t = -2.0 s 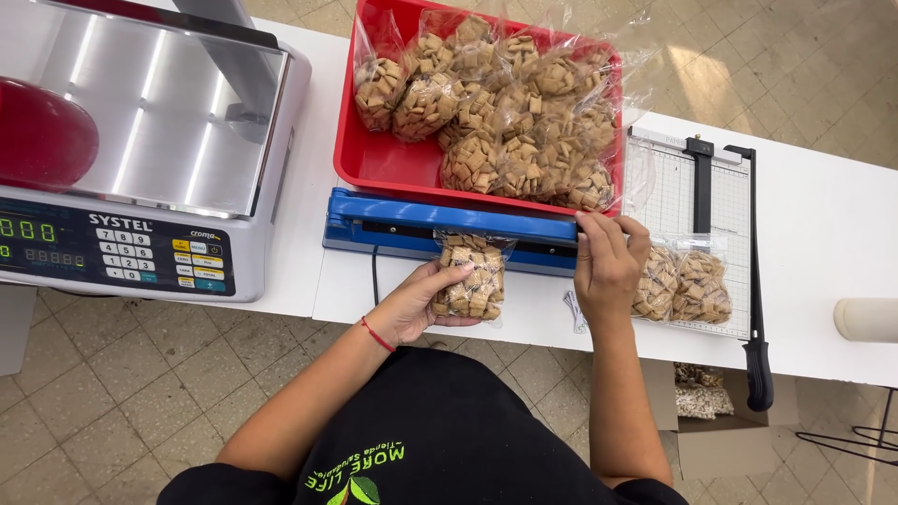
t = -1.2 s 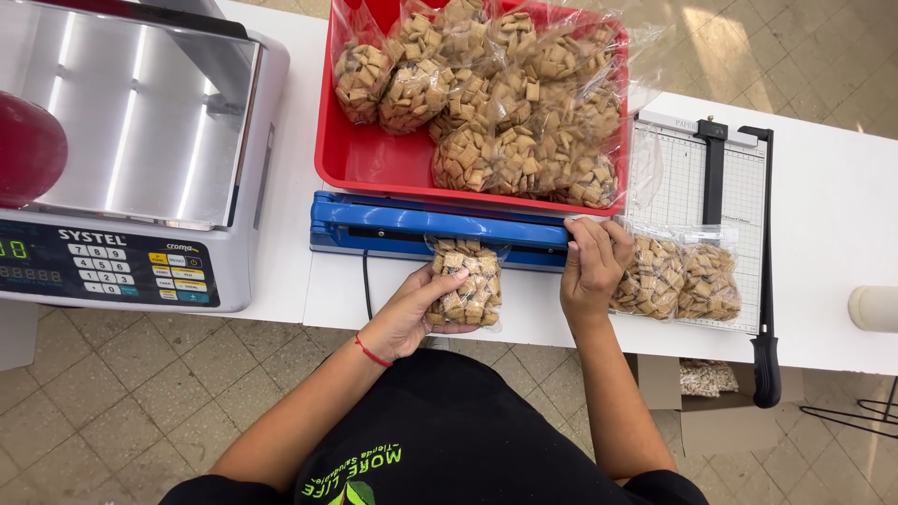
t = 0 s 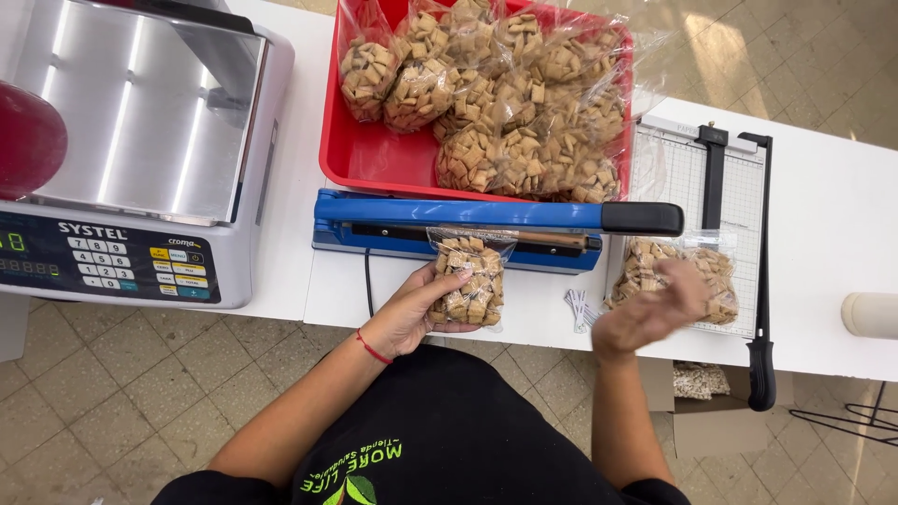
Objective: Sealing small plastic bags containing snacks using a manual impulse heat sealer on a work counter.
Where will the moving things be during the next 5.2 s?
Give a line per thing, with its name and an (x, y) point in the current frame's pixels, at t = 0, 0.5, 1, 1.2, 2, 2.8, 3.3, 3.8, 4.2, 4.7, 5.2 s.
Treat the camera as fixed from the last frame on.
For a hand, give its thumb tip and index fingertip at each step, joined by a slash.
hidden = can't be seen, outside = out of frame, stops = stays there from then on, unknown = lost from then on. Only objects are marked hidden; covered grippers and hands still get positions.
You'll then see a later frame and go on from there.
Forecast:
clear bag of square snacks: (469, 281) (466, 280) (465, 282) (462, 289) (464, 284) (461, 288) (463, 282) (466, 279) (465, 281) (476, 289) (494, 294)
left hand: (468, 273)/(471, 268) (471, 272)/(473, 266) (469, 272)/(472, 264) (467, 272)/(473, 267) (471, 274)/(473, 268) (470, 272)/(474, 268) (470, 271)/(473, 267) (469, 271)/(472, 266) (466, 271)/(472, 265) (480, 314)/(480, 264) (507, 302)/(508, 276)
right hand: (657, 301)/(675, 265) (517, 296)/(507, 237) (494, 287)/(469, 239) (456, 287)/(427, 232) (497, 239)/(484, 237) (473, 270)/(435, 238) (480, 250)/(475, 228) (514, 236)/(516, 235) (509, 231)/(510, 235) (510, 271)/(540, 235) (544, 315)/(576, 293)

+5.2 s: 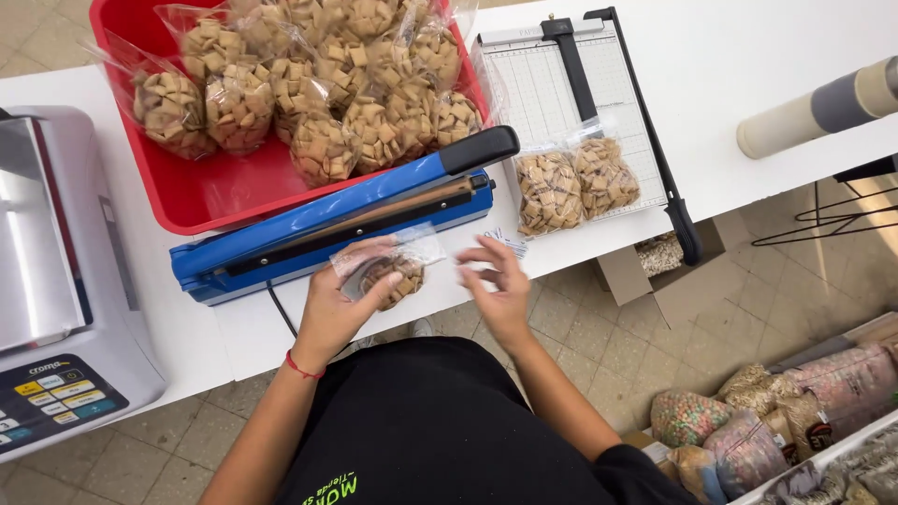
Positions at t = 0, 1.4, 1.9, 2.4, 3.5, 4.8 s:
clear bag of square snacks: (390, 274) (372, 274) (366, 284) (363, 295) (359, 288) (356, 286)
small white paper label: hidden (439, 260) hidden hidden (368, 262) (361, 258)
left hand: (405, 276)/(397, 251) (370, 257)/(367, 261) (362, 272)/(356, 275) (363, 274)/(356, 277) (329, 281)/(308, 284) (325, 278)/(323, 259)
right hand: (459, 269)/(479, 235) (456, 255)/(455, 256) (379, 242)/(382, 251) (394, 269)/(379, 262) (414, 242)/(451, 237) (404, 242)/(399, 229)

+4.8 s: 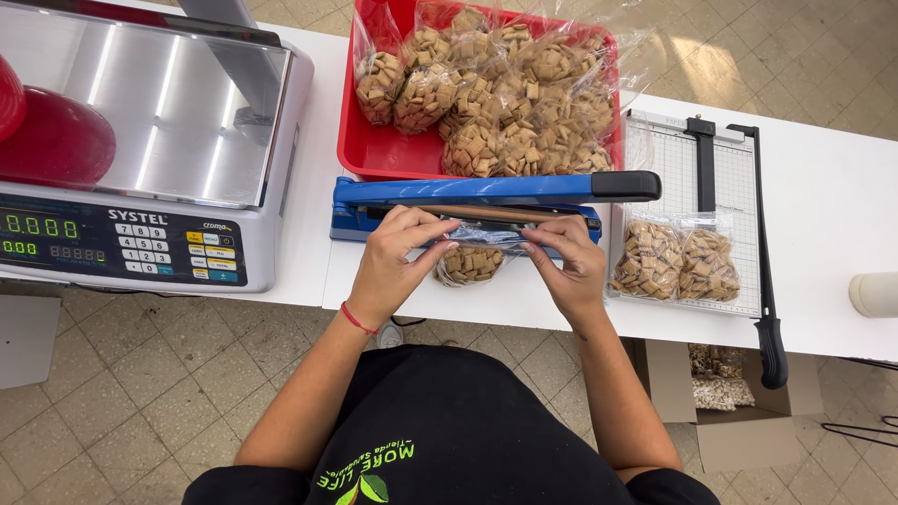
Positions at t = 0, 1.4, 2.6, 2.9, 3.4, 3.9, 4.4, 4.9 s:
blue heat sealer with lever arm: (484, 195) (484, 195) (467, 204) (468, 202) (468, 202) (467, 207) (475, 196) (475, 196)
small white paper label: (484, 238) (475, 230) (476, 222) (477, 220) (475, 220) (474, 219) (477, 217) (462, 217)
left hand: (451, 241)/(459, 224) (461, 224)/(482, 251) (459, 220)/(474, 241) (481, 232)/(479, 248) (483, 232)/(477, 245) (482, 237)/(481, 248) (481, 236)/(480, 251) (491, 235)/(487, 246)
right hand: (521, 241)/(523, 228) (509, 215)/(514, 224) (587, 198)/(579, 207) (586, 199)/(575, 209) (589, 199)/(576, 209) (588, 199)/(577, 209) (555, 256)/(545, 209) (487, 298)/(479, 220)

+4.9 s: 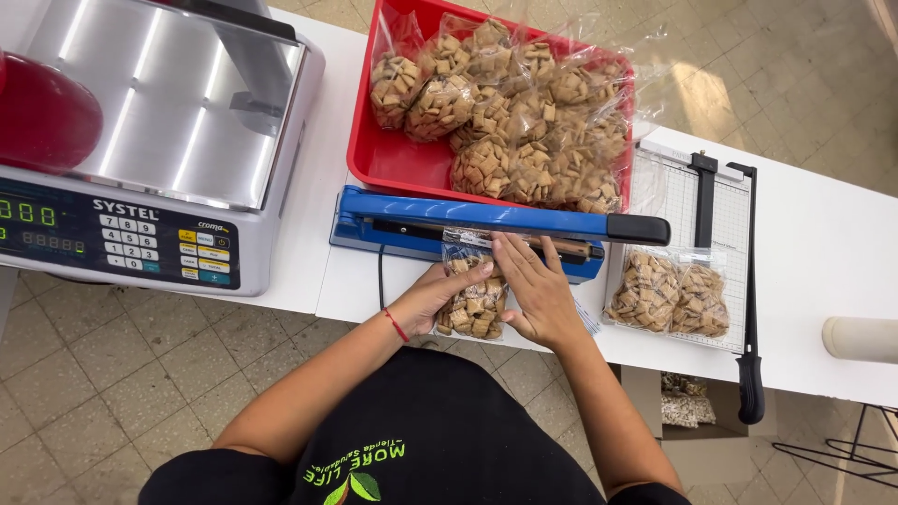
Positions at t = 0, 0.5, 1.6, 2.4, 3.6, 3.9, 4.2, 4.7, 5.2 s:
clear bag of square snacks: (471, 292) (470, 301) (473, 293) (472, 294) (560, 338) (621, 339) (778, 319) (754, 306) (754, 306)
clear bag of square snacks: (394, 87) (394, 87) (394, 87) (394, 87) (394, 87) (394, 87) (394, 87) (394, 87) (405, 70)
small white paper label: (477, 240) hidden (487, 242) (485, 244) (579, 309) (639, 299) hidden hidden hidden
left hand: (509, 265)/(498, 270) (494, 264)/(497, 276) (516, 269)/(487, 278) (502, 272)/(479, 279) (600, 354)/(593, 328) (646, 374)/(625, 301) (672, 333)/(657, 288) (658, 342)/(676, 302) (418, 88)/(411, 73)
right hand: (496, 326)/(492, 243) (474, 293)/(454, 235) (536, 238)/(544, 233) (527, 234)/(549, 220) (543, 369)/(583, 329) (606, 378)/(650, 342) (787, 332)/(808, 335) (798, 336)/(797, 334) (608, 324)/(597, 311)

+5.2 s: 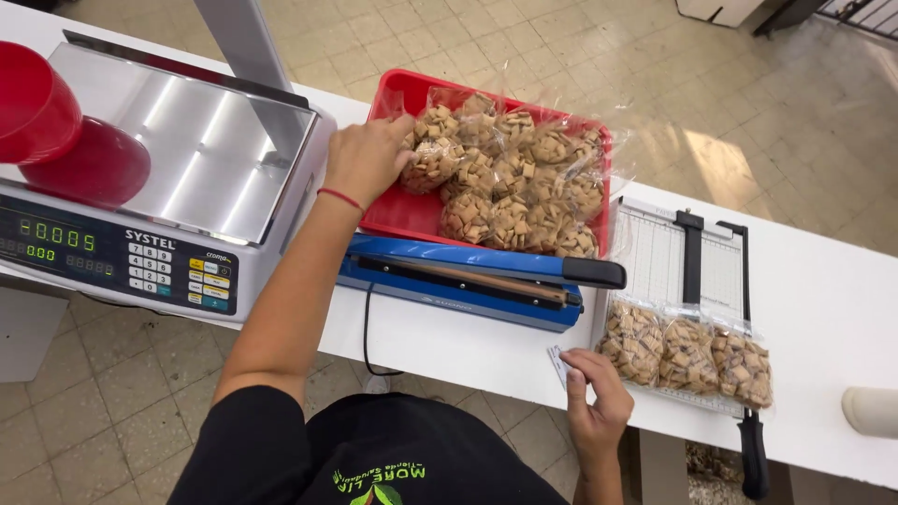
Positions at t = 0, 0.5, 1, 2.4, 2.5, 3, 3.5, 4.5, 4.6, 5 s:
clear bag of square snacks: (400, 135) (383, 123) (460, 346) (478, 343) (483, 341) (484, 340) (477, 341) (481, 335) stops
left hand: (406, 149)/(400, 136) (388, 67)/(369, 77) (469, 322)/(467, 317) (451, 370)/(476, 304) (453, 364)/(475, 301) (460, 372)/(467, 293) (467, 331)/(472, 327) (460, 324)/(465, 323) (458, 320)/(463, 318) (447, 316)/(454, 313)
right hand: (572, 369)/(563, 357) (509, 372)/(493, 359) (439, 376)/(454, 326) (456, 366)/(507, 305) (459, 361)/(508, 306) (460, 363)/(502, 310) (499, 343)/(504, 342) (512, 338)/(510, 340) (512, 339)/(512, 332) (519, 339)/(518, 334)

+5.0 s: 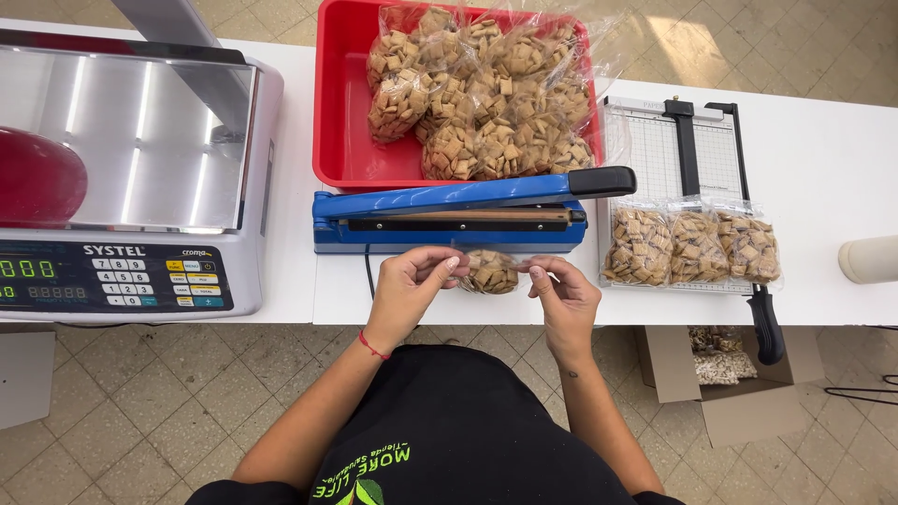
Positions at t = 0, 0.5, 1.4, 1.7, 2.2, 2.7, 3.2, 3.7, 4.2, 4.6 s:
clear bag of square snacks: (490, 271) (484, 287) (453, 265) (456, 265) (453, 274) (453, 266) (453, 266) (455, 265) stops
left hand: (457, 261)/(462, 256) (406, 282)/(441, 254) (458, 267)/(457, 251) (465, 265)/(461, 250) (462, 271)/(461, 251) (458, 267)/(458, 249) (461, 265)/(458, 251) (462, 259)/(462, 249) stops
right hand: (533, 267)/(530, 263) (515, 283)/(512, 281) (487, 198)/(497, 213) (487, 228)/(487, 228) (440, 255)/(405, 228) (493, 261)/(470, 217) (475, 254)/(434, 221) (471, 265)/(432, 232) (507, 270)/(483, 223) (660, 223)/(623, 170)

